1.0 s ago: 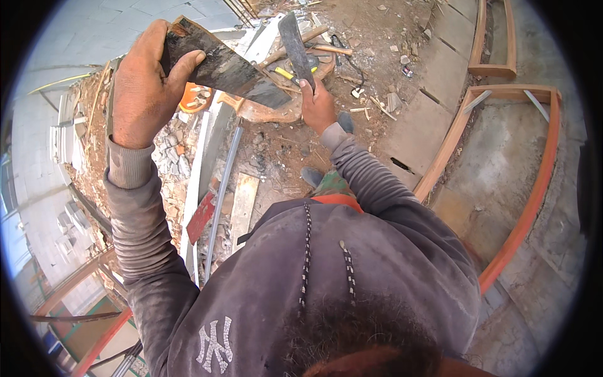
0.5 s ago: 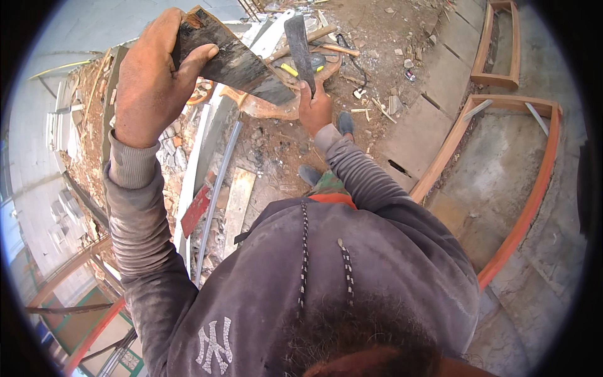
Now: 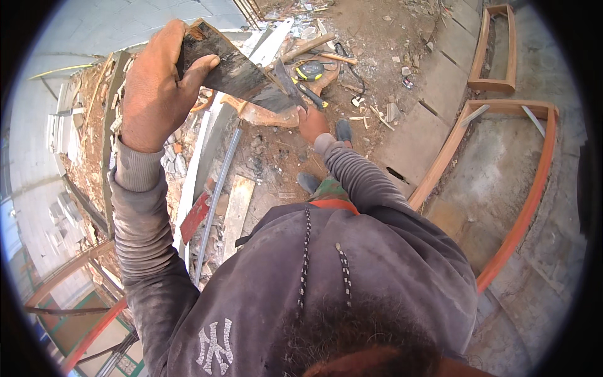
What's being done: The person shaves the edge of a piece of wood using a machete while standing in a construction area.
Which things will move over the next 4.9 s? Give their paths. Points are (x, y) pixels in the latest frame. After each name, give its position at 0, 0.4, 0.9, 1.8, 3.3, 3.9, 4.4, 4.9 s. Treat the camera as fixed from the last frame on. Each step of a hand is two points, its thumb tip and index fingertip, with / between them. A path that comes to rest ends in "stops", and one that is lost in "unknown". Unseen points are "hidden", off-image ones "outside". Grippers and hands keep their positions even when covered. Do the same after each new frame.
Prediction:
dark weathered wooden plank: (237, 72) (238, 74) (235, 70) (229, 108) (202, 150) (229, 192) (266, 245) (263, 272)
machete: (290, 87) (286, 89) (293, 94) (283, 99) (277, 96) (280, 102) (279, 103) (260, 145)
left hand: (213, 57)/(190, 38) (214, 58)/(192, 40) (218, 52)/(196, 37) (178, 128)/(161, 120) (165, 188)/(152, 194) (193, 270)/(200, 269) (284, 320)/(289, 310) (305, 325)/(305, 314)
right hand: (296, 103)/(303, 104) (297, 107)/(303, 109) (303, 114)/(308, 114) (296, 129)/(301, 126) (301, 119)/(307, 116) (307, 114)/(318, 118) (300, 107)/(310, 99) (229, 215)/(240, 212)

